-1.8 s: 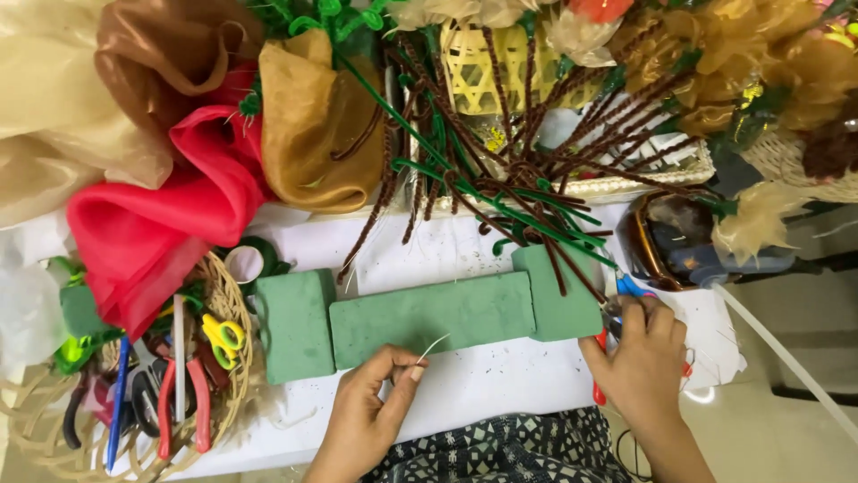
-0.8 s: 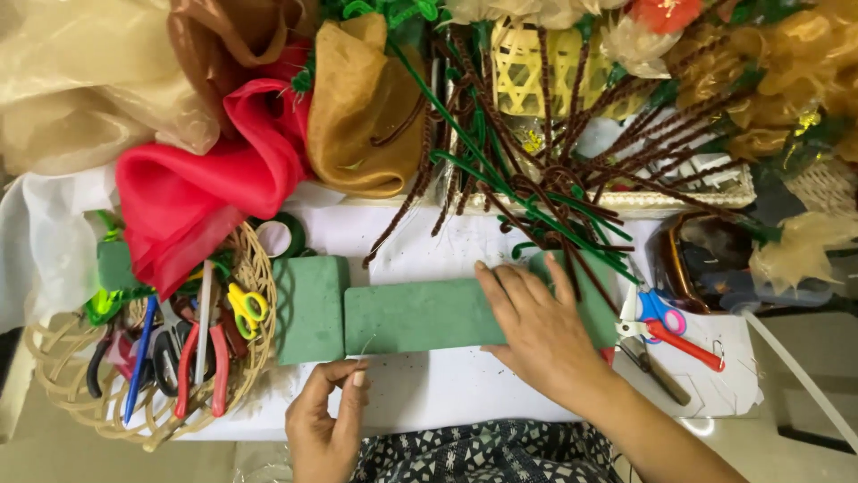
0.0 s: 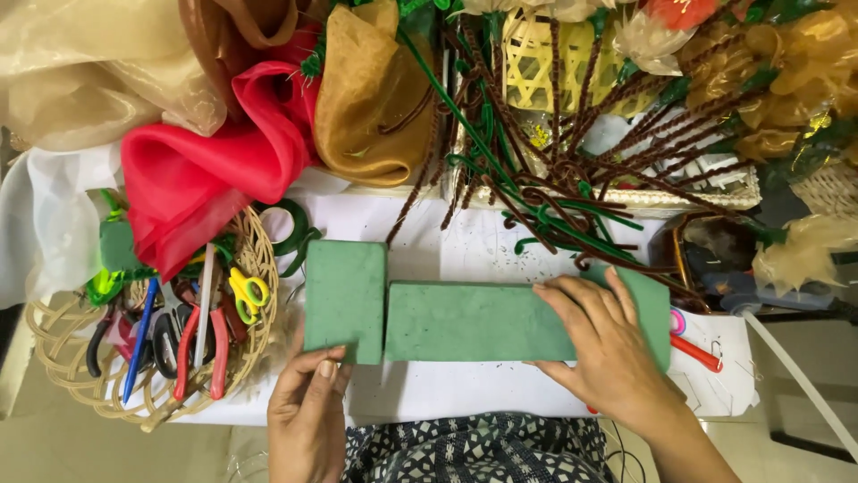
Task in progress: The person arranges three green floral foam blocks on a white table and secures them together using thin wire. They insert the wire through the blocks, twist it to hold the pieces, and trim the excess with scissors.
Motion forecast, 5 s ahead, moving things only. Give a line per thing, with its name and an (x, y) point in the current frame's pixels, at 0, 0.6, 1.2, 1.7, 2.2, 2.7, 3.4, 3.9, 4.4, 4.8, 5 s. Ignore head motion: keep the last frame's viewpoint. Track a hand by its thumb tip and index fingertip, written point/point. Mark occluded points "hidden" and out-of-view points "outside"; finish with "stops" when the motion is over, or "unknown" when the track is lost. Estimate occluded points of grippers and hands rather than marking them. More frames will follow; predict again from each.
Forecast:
short green foam block: (345, 302) (300, 291) (248, 281) (236, 284) (212, 289) stops
short green foam block: (637, 313) (616, 308) (620, 309) (622, 309) (617, 298) stops
thin silver wire: hidden hidden hidden hidden (347, 334) (350, 324) (373, 330) (356, 328) (343, 318) (331, 304) (332, 304)
left hand: (327, 369)/(328, 357) (291, 357)/(294, 345) (229, 339)/(231, 332) (218, 340)/(226, 329) (299, 343)/(323, 329) (299, 329)/(328, 315) (345, 332)/(363, 322) (329, 330)/(347, 315) (328, 344)/(309, 292) (181, 333)/(169, 317) (214, 334)/(189, 319)
right hand: (531, 367)/(541, 288) (516, 365)/(528, 284) (514, 356)/(529, 282) (517, 359)/(532, 279) (538, 366)/(544, 280) (539, 362)/(548, 279) (535, 362)/(543, 283) (533, 359)/(540, 281) (534, 361)/(539, 281) (528, 356)/(535, 279) (528, 356)/(534, 280)

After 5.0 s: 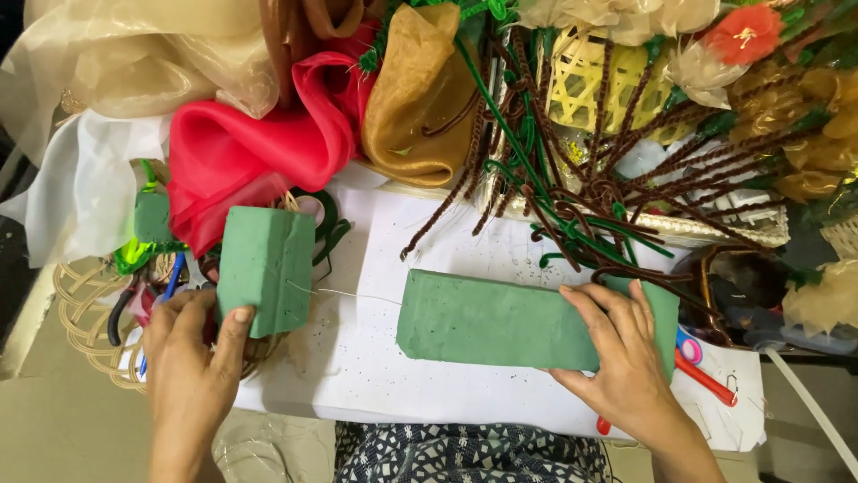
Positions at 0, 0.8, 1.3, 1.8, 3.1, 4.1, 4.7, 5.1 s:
short green foam block: (267, 271) (274, 265) (274, 265) (274, 265) (309, 278) (337, 271) (353, 270) (365, 272)
long green foam block: (503, 321) (502, 326) (506, 328) (506, 317) (525, 314) (535, 309) stops
short green foam block: (648, 322) (649, 322) (658, 319) (659, 319) (681, 312) (692, 309) stops
thin silver wire: (359, 295) hidden hidden (367, 293) (382, 291) (400, 285) (407, 285) (412, 287)
left hand: (244, 312)/(217, 295) (366, 308)/(369, 291) (380, 304)/(401, 305) (214, 299)/(152, 265) (287, 317)/(255, 261) (324, 311)/(287, 256) (344, 309)/(312, 249) (358, 309)/(325, 247)
right hand: (548, 367)/(566, 292) (548, 373)/(565, 294) (551, 372)/(566, 292) (551, 363)/(566, 286) (570, 357)/(585, 279) (582, 353)/(595, 276) (576, 354)/(589, 276) (574, 354)/(589, 277)

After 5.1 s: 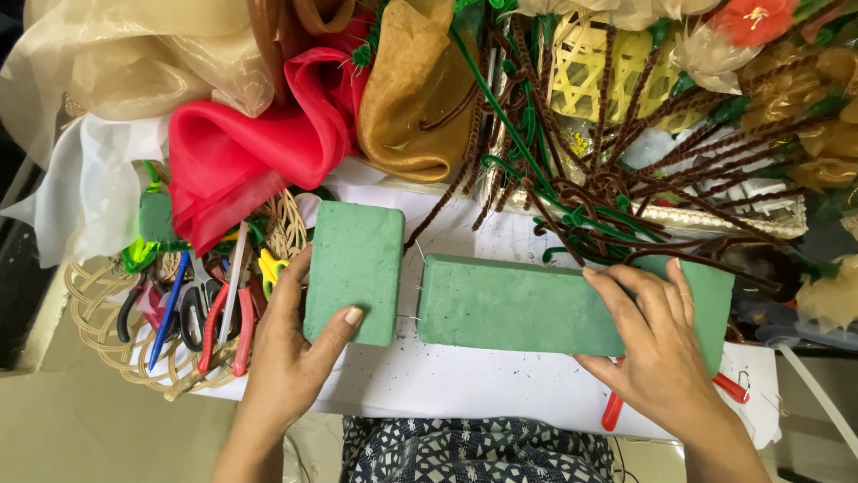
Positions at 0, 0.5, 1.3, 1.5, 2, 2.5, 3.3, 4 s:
short green foam block: (354, 274) (368, 278) (371, 275) (367, 286) (365, 286) (368, 291) (370, 297) (373, 299)
short green foam block: (694, 309) (685, 308) (678, 315) (680, 315) (668, 315) (660, 319) stops
left hand: (351, 310)/(319, 247) (370, 315)/(331, 252) (362, 314)/(321, 249) (364, 300)/(334, 262) (363, 300)/(338, 265) (372, 307)/(344, 267) (369, 312)/(343, 283) (370, 312)/(343, 286)
right hand: (576, 353)/(590, 275) (568, 355)/(582, 274) (557, 360)/(575, 274) (557, 363)/(571, 280) (550, 369)/(574, 283) (432, 293)/(432, 259) (422, 291)/(412, 262) (429, 279)/(419, 274)

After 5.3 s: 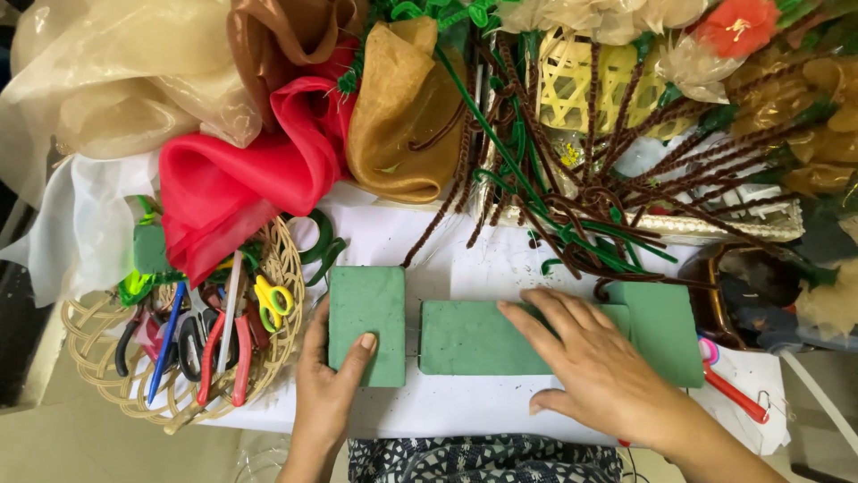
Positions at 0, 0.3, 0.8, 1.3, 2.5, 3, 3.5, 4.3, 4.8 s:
short green foam block: (367, 325) (364, 327) (367, 330) (372, 330) (326, 306) (209, 320) (172, 353) (212, 301) (206, 304)
long green foam block: (520, 338) (519, 339) (517, 340) (519, 348) (510, 350) (411, 331) (339, 344) (374, 338) (374, 329)
short green foam block: (657, 331) (657, 333) (657, 328) (657, 344) (681, 367) (609, 323) (533, 355) (522, 356) (521, 339)
left hand: (370, 339)/(333, 298) (365, 340)/(328, 296) (369, 342)/(330, 297) (378, 340)/(332, 293) (300, 402)/(285, 309) (332, 375)/(344, 375) (286, 387)/(311, 380) (365, 357)/(357, 357) (379, 372)/(371, 342)
right hand: (533, 409)/(504, 307) (525, 383)/(503, 301) (523, 380)/(498, 301) (512, 385)/(492, 312) (500, 377)/(497, 304) (552, 375)/(611, 316) (524, 403)/(581, 302) (587, 327)/(569, 308) (483, 273)/(495, 278)

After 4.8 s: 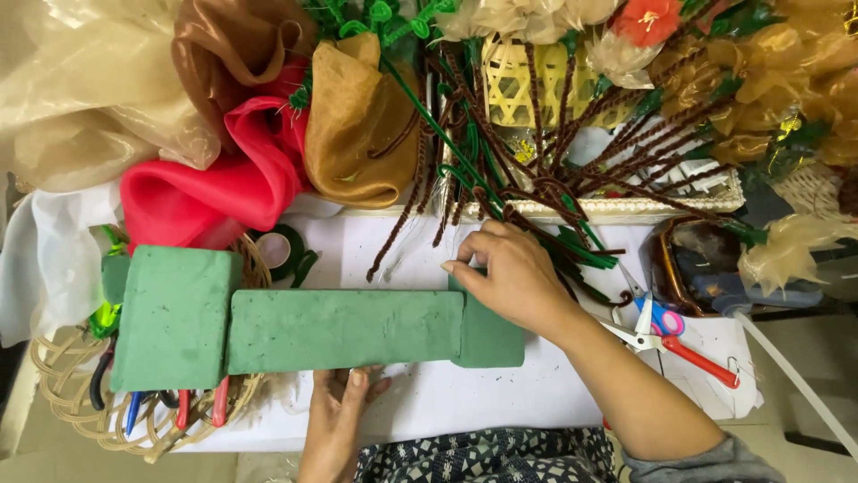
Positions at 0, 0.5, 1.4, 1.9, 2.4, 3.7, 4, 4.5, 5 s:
thin silver wire: hidden (495, 285) (478, 358) (482, 331) (488, 272) (519, 228) (505, 213) (489, 204) hidden
red-handled snips: (654, 343) (654, 343) (654, 343) (639, 362) (582, 403) (534, 279) (523, 262) (511, 244) (529, 255)
left hand: (357, 372)/(350, 346) (435, 386)/(459, 355) (482, 362)/(492, 329) (483, 352)/(494, 319) (480, 321)/(493, 312) (490, 275)/(507, 264) (480, 257)/(493, 249) (468, 250)/(479, 235) (482, 257)/(487, 237)
right hand: (449, 266)/(463, 270) (500, 309)/(502, 319) (597, 393)/(686, 333) (604, 375)/(665, 333) (571, 412)/(541, 378) (523, 312)/(512, 291) (510, 295)/(503, 281) (496, 279)/(490, 262) (517, 283)/(513, 276)

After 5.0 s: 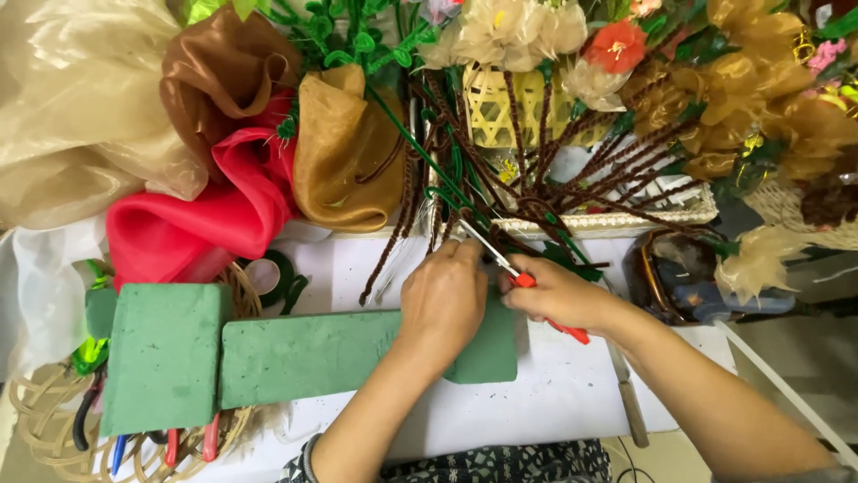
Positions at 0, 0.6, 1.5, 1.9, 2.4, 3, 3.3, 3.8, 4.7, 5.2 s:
long green foam block: (334, 357) (334, 357) (334, 357) (334, 357) (341, 353) (328, 371) stops
short green foam block: (487, 345) (487, 345) (487, 345) (487, 345) (479, 340) (479, 388) (488, 392) (490, 397) stops
thin silver wire: hidden hidden hidden hidden hidden (459, 323) hidden hidden (481, 391) (473, 395)
red-handled snips: (519, 278) (565, 341) (558, 317) (566, 313) stops
left hand: (473, 277)/(477, 258) (445, 323)/(448, 316) (445, 381)/(449, 377) (473, 386)/(474, 372) (414, 400)/(398, 353) (396, 402)/(416, 397) (393, 405)/(408, 406) (387, 410)/(404, 416) (383, 410)/(393, 408) (385, 410)/(395, 416)
right hand: (508, 302)/(504, 295) (543, 349)/(561, 311) (547, 323)/(560, 287) (502, 383)/(486, 385) (481, 285)/(462, 283) (486, 329)/(468, 327) (498, 330)/(479, 328) (522, 334)/(492, 317) (514, 401)/(510, 400) (506, 399)/(498, 402)

